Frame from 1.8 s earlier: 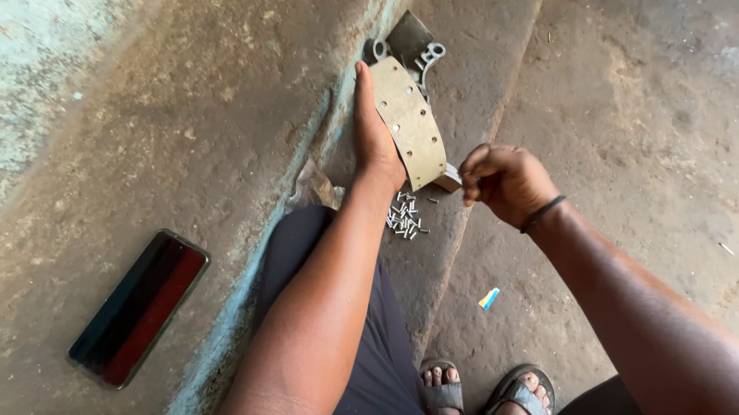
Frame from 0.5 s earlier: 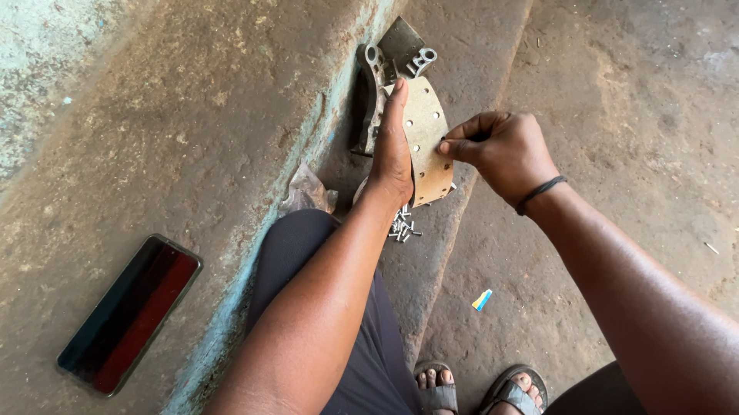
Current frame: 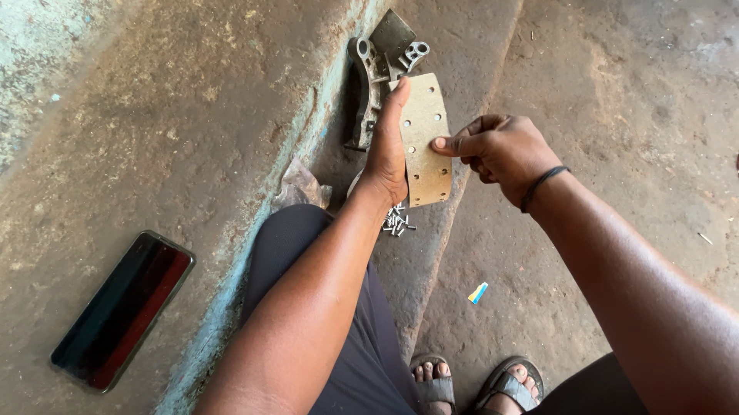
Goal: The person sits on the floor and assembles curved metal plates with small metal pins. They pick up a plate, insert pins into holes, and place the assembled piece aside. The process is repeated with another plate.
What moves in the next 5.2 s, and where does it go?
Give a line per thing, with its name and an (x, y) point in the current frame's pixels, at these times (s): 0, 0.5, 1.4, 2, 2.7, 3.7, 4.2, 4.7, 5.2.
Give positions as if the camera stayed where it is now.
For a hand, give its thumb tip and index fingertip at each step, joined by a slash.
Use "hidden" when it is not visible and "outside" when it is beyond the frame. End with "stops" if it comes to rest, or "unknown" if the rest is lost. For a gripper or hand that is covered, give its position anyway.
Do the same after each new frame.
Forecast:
tan curved perforated plate (lined brake shoe): (424, 137) (414, 139) (421, 143) (419, 136) (406, 131) (416, 130) (415, 131) (423, 128) (427, 129)
small silver pin: hidden hidden hidden hidden hidden hidden (442, 127) (416, 156) hidden
left hand: (401, 78)/(438, 95) (376, 83)/(414, 92) (385, 79)/(422, 89) (379, 81)/(420, 87) (367, 82)/(408, 87) (372, 80)/(405, 84) (362, 77)/(420, 91) (376, 81)/(425, 83) (386, 79)/(430, 85)
right hand: (437, 146)/(459, 147) (451, 180)/(439, 188) (454, 148)/(451, 140) (441, 152)/(443, 149) (441, 138)/(454, 140) (419, 213)/(425, 211) (456, 126)/(452, 120) (424, 160)/(425, 153) (424, 160)/(427, 156)

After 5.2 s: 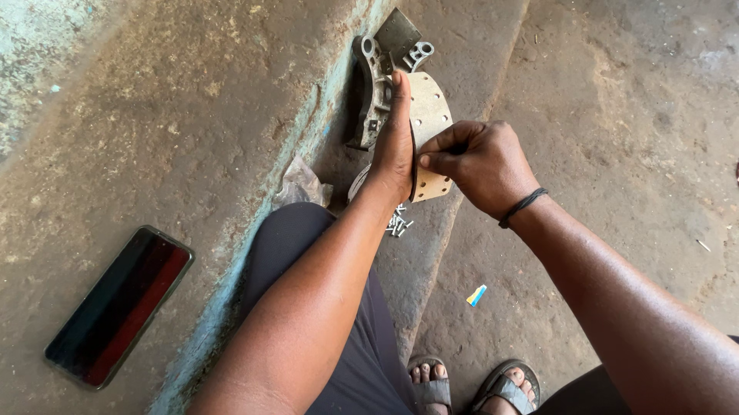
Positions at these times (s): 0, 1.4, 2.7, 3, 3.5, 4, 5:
tan curved perforated plate (lined brake shoe): (430, 130) (396, 122) (397, 122) (395, 120) (409, 131) (423, 140) (410, 132)
small silver pin: hidden hidden hidden (418, 188) (462, 128) (468, 129) (438, 161)
left hand: (390, 79)/(433, 86) (336, 72)/(389, 75) (353, 67)/(395, 78) (347, 68)/(390, 79) (375, 82)/(416, 101) (395, 85)/(436, 109) (373, 83)/(419, 88)
right hand: (426, 161)/(429, 157) (417, 206)/(414, 199) (407, 208)/(405, 208) (424, 188)/(423, 190) (467, 133)/(467, 130) (475, 136)/(472, 136) (439, 170)/(446, 162)

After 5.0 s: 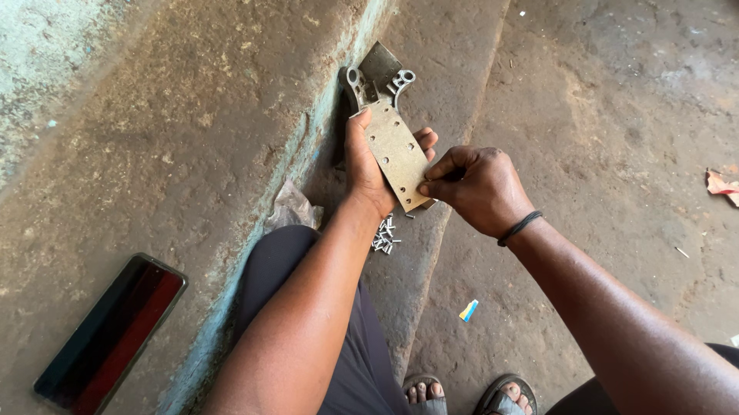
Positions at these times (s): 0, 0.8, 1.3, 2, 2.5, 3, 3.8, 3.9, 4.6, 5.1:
tan curved perforated plate (lined brake shoe): (396, 153) (401, 155) (414, 167) (404, 160) (407, 160) (406, 158) (400, 157) (399, 155) (402, 151) (397, 148)
left hand: (359, 109)/(403, 112) (368, 106)/(411, 126) (390, 114)/(432, 139) (376, 115)/(408, 127) (398, 131)/(411, 135) (396, 131)/(410, 135) (383, 129)/(397, 131) (381, 124)/(395, 127) (401, 132)/(414, 133) (390, 122)/(403, 127)
right hand: (425, 189)/(432, 181) (440, 171)/(442, 175) (462, 165)/(464, 161) (415, 204)/(412, 195) (414, 209)/(416, 200) (408, 207)/(409, 197) (413, 204)/(408, 199) (412, 201)/(409, 197) (422, 189)/(427, 187) (420, 187)/(421, 183)

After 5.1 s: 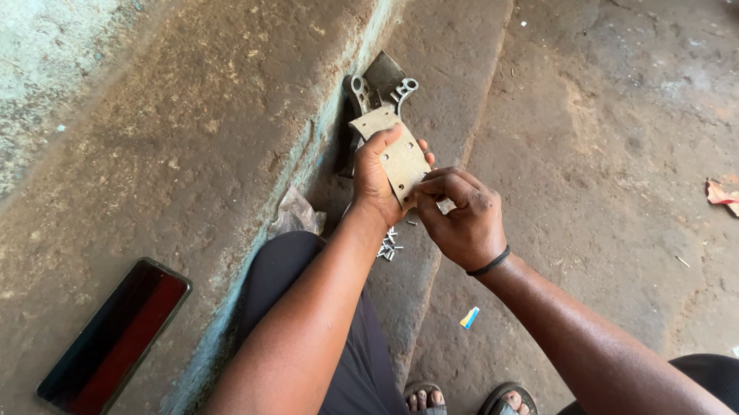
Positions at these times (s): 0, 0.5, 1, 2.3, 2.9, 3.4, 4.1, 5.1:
tan curved perforated plate (lined brake shoe): (400, 156) (402, 155) (402, 153) (392, 154) (404, 156) (415, 166) (415, 170) (424, 172)
left hand: (393, 130)/(406, 134) (405, 144)/(414, 142) (407, 146)/(413, 141) (390, 133)/(398, 134) (398, 126)/(416, 135) (410, 137)/(425, 144) (412, 143)/(426, 150) (424, 143)/(435, 150)
right hand: (422, 194)/(424, 190) (417, 195)/(420, 195) (410, 200)/(418, 199) (406, 248)/(403, 244) (407, 250)/(406, 246) (474, 210)/(474, 203) (446, 216)/(449, 213) (451, 209)/(446, 206)

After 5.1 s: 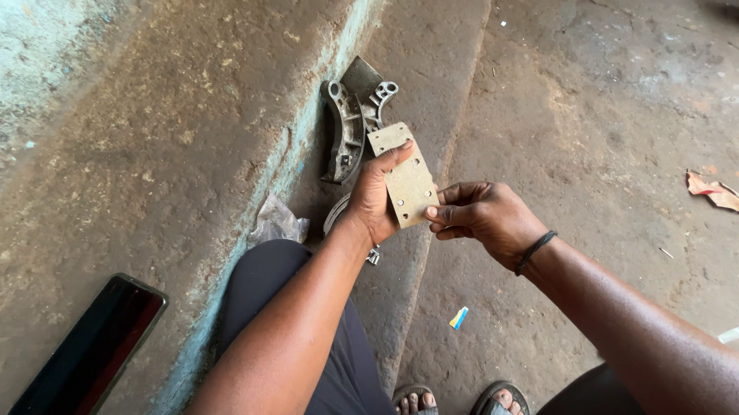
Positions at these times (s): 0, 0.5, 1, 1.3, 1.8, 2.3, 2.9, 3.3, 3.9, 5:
tan curved perforated plate (lined brake shoe): (405, 175) (403, 175) (405, 177) (405, 170) (406, 171) (413, 167) (386, 155) (396, 157) (387, 153) (381, 154)
left hand: (404, 147)/(416, 152) (408, 149)/(413, 152) (410, 152)/(415, 155) (418, 154)/(421, 159) (417, 152)/(423, 158) (434, 160)/(435, 164) (400, 138)/(401, 142) (379, 118)/(402, 128) (368, 112)/(394, 127) (348, 122)/(381, 123)
right hand: (434, 211)/(429, 208) (432, 212)/(429, 211) (428, 210)/(433, 200) (431, 208)/(432, 198) (439, 201)/(434, 197) (442, 199)/(441, 201) (383, 266)/(377, 255) (373, 264)/(374, 255) (391, 248)/(386, 241) (387, 231)/(385, 225)

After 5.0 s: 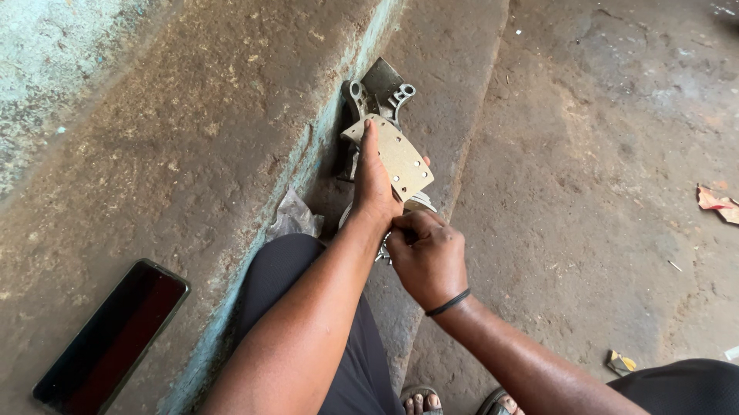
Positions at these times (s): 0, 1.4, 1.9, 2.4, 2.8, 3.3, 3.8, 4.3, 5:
tan curved perforated plate (lined brake shoe): (396, 154) (411, 160) (409, 155) (373, 132) (328, 110) (204, 109) stops
left hand: (365, 122)/(397, 124) (392, 130)/(415, 140) (391, 130)/(416, 139) (361, 110)/(383, 110) (329, 99)/(320, 95) (196, 93)/(203, 93) (204, 104)/(163, 111) (358, 116)/(326, 104) (361, 133)/(354, 138)
right hand: (400, 230)/(399, 225) (414, 212)/(414, 198) (419, 217)/(414, 201) (413, 232)/(417, 215) (411, 255)/(416, 252) (408, 266)/(407, 259) (398, 255)/(398, 252) (385, 262)/(389, 247) (389, 274)/(361, 251)

